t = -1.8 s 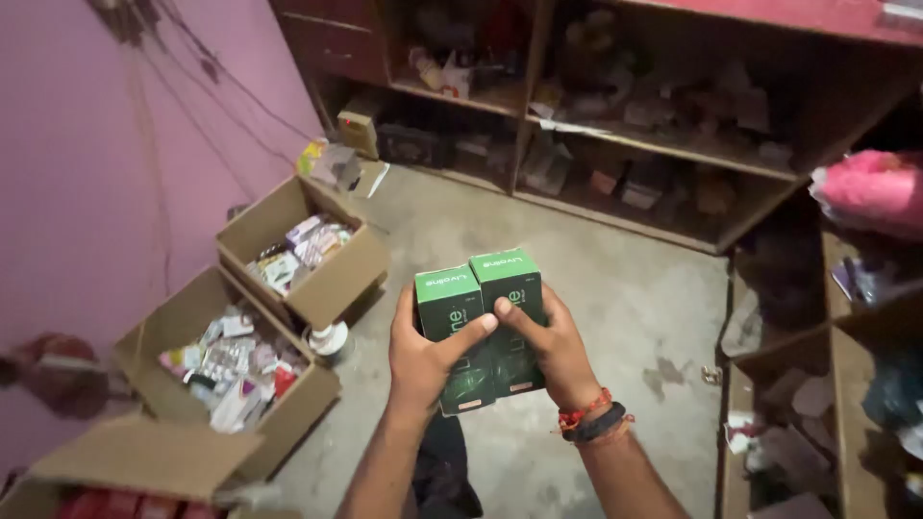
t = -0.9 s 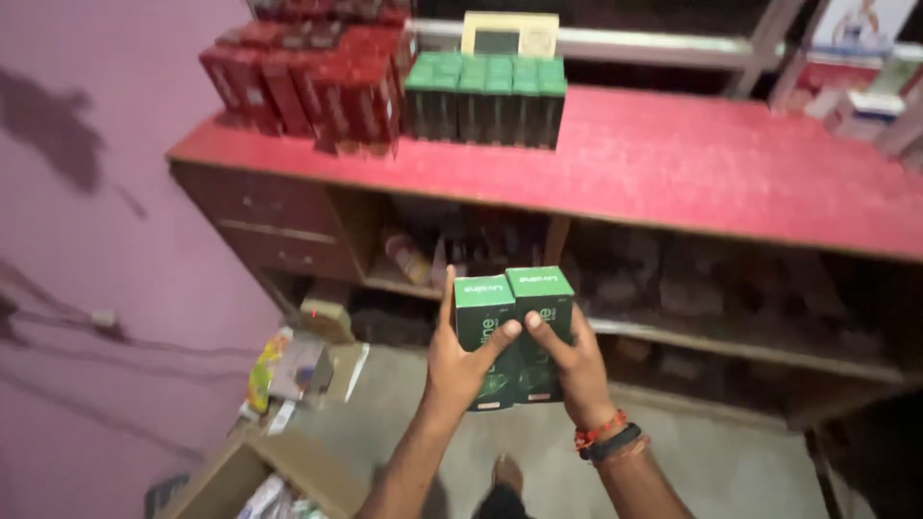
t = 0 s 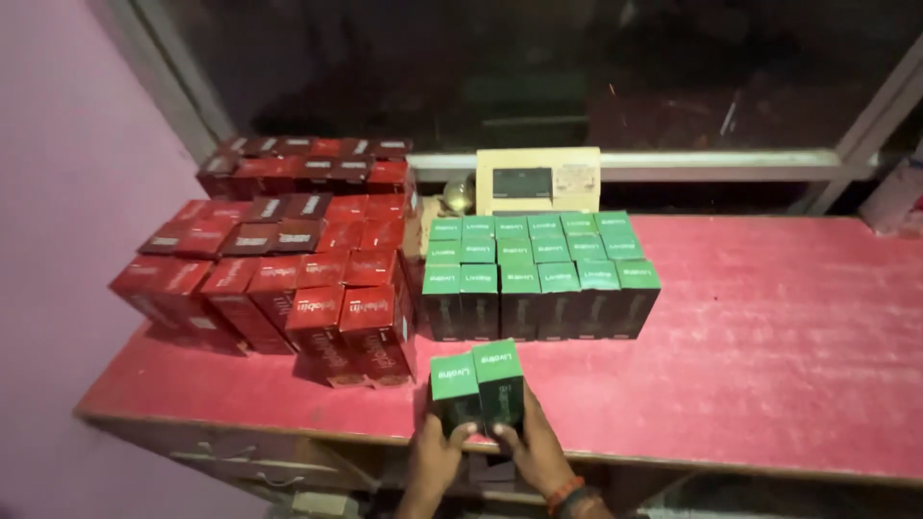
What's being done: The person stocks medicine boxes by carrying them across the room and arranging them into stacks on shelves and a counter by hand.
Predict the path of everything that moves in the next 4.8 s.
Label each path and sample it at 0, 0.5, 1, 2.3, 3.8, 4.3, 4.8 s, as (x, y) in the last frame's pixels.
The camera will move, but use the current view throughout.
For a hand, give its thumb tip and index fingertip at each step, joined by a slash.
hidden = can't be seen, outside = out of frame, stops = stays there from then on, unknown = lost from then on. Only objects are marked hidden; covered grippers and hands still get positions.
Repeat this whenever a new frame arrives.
green Livoline box: (456, 392) (459, 351) (451, 341) hidden hidden hidden hidden
green Livoline box: (499, 381) (494, 340) (490, 340) hidden hidden hidden hidden
left hand: (473, 423)/(451, 400) (456, 395)/(430, 362) (460, 394)/(426, 366) unknown
right hand: (496, 429)/(515, 372) (480, 373)/(504, 364) (499, 383)/(514, 356) unknown

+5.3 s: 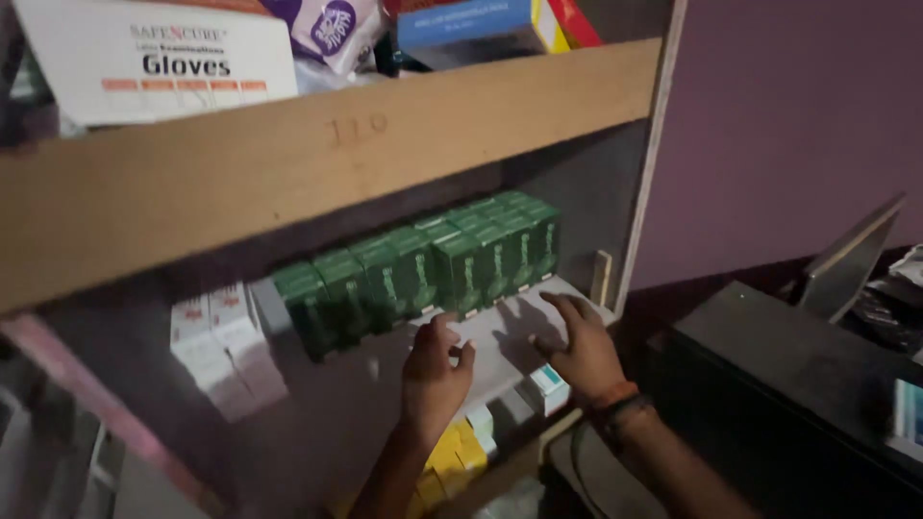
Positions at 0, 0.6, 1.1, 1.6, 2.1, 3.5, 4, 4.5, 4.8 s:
green Livoline box: (461, 274) (459, 291) (607, 403) outside hidden hidden hidden hidden hidden
green Livoline box: (495, 262) (515, 274) (700, 420) hidden hidden hidden hidden hidden hidden
left hand: (472, 342)/(453, 314) (473, 312)/(450, 289) (615, 380)/(580, 322) outside unknown
right hand: (534, 340)/(542, 292) (516, 304)/(523, 247) (685, 409)/(739, 373) unknown

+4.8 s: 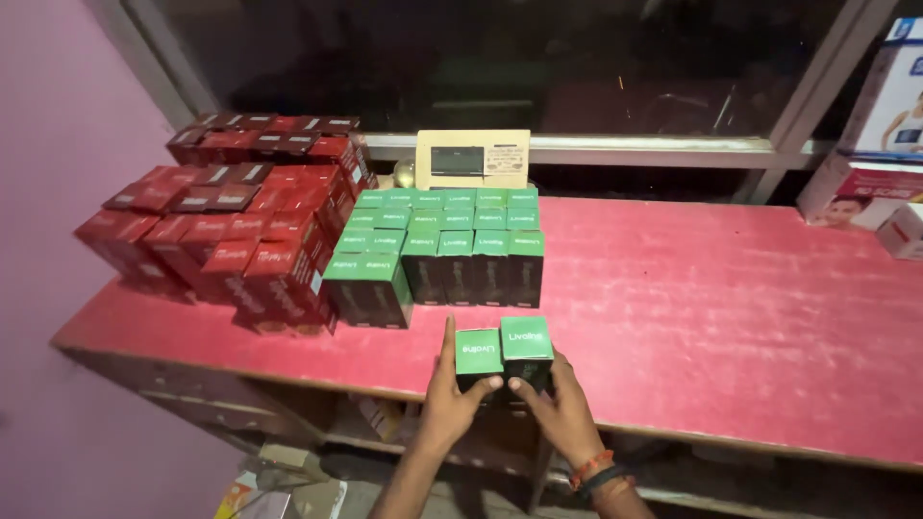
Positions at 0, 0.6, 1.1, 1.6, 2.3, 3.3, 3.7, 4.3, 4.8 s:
green Livoline box: (479, 363) (423, 290) (415, 285) (415, 285) hidden hidden hidden hidden hidden
green Livoline box: (528, 355) (460, 293) (452, 286) (452, 286) hidden hidden hidden hidden hidden
left hand: (499, 379)/(452, 318) (433, 338)/(414, 342) (432, 335)/(414, 339) (604, 425)/(600, 416) unknown
right hand: (514, 382)/(534, 340) (461, 336)/(485, 322) (469, 333)/(492, 315) (719, 466)/(686, 449) unknown

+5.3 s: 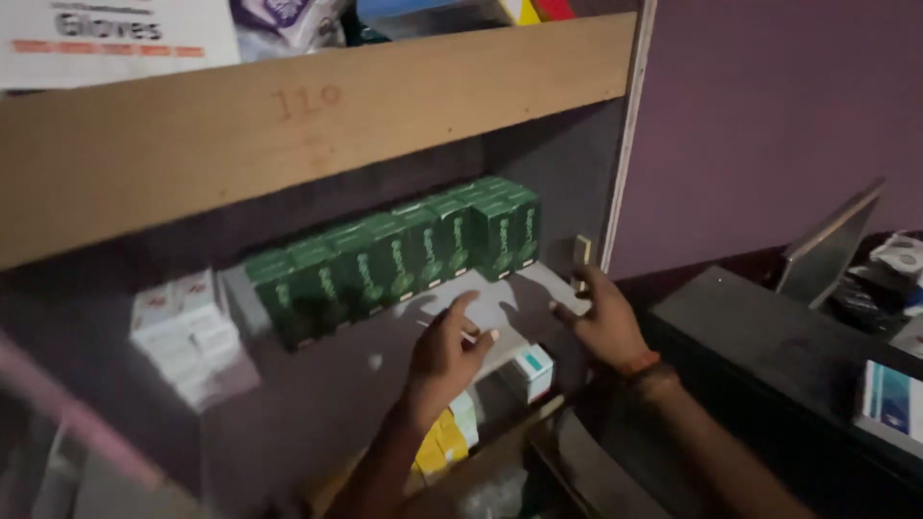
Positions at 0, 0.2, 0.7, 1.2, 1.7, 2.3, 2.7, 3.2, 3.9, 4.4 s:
green Livoline box: (499, 239) (499, 239) (482, 243) (488, 276) outside hidden hidden hidden hidden hidden
green Livoline box: (525, 228) (525, 228) (534, 240) (574, 297) outside hidden hidden hidden hidden hidden
left hand: (495, 335)/(476, 293) (498, 289)/(478, 233) (497, 272)/(480, 241) (504, 293)/(467, 258) outside unknown
right hand: (554, 307)/(573, 268) (539, 266)/(542, 211) (566, 254)/(551, 204) (555, 312)/(595, 270) outside unknown

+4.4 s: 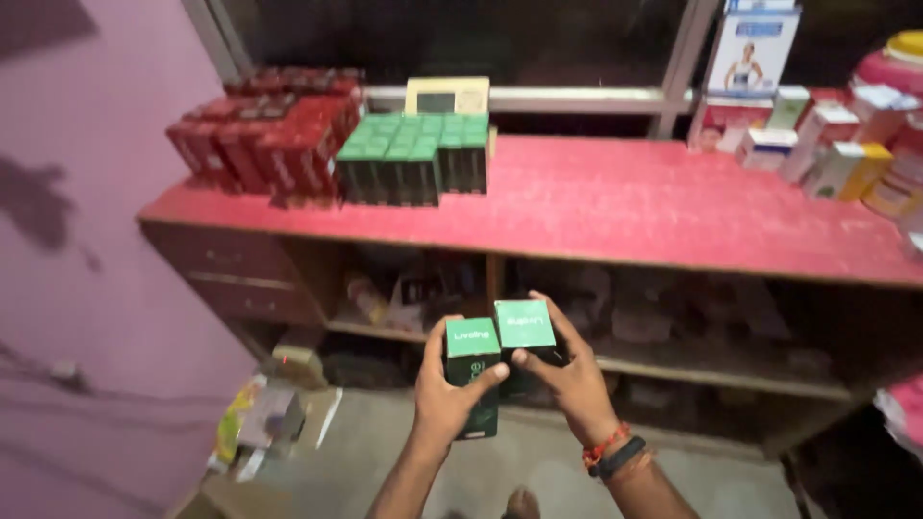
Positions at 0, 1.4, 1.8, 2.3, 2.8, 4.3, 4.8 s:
green Livoline box: (473, 373) (452, 181) (455, 171) (455, 166) (440, 164) hidden hidden
green Livoline box: (526, 343) (473, 162) (477, 162) (476, 160) (469, 169) hidden hidden
left hand: (504, 369)/(461, 318) (457, 226)/(439, 227) (454, 216)/(445, 219) (452, 212)/(443, 215) (553, 259)/(553, 262) unknown
right hand: (513, 355)/(533, 296) (475, 208)/(484, 198) (477, 208)/(495, 208) (477, 209)/(491, 205) (617, 293)/(614, 294) unknown

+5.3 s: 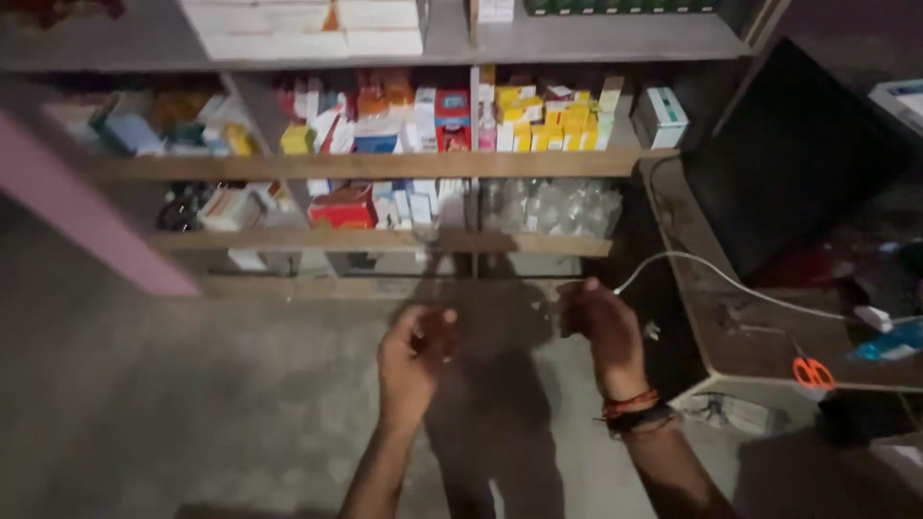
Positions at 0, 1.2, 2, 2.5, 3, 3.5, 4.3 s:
green Livoline box: hidden outside outside (682, 96) (870, 473) outside hidden
green Livoline box: hidden outside outside (704, 122) outside outside hidden
left hand: (449, 318)/(448, 327) outside (566, 2)/outside (716, 84)/(721, 74) outside outside unknown
right hand: (598, 286)/(565, 294) outside outside (746, 102)/(779, 111) outside unknown

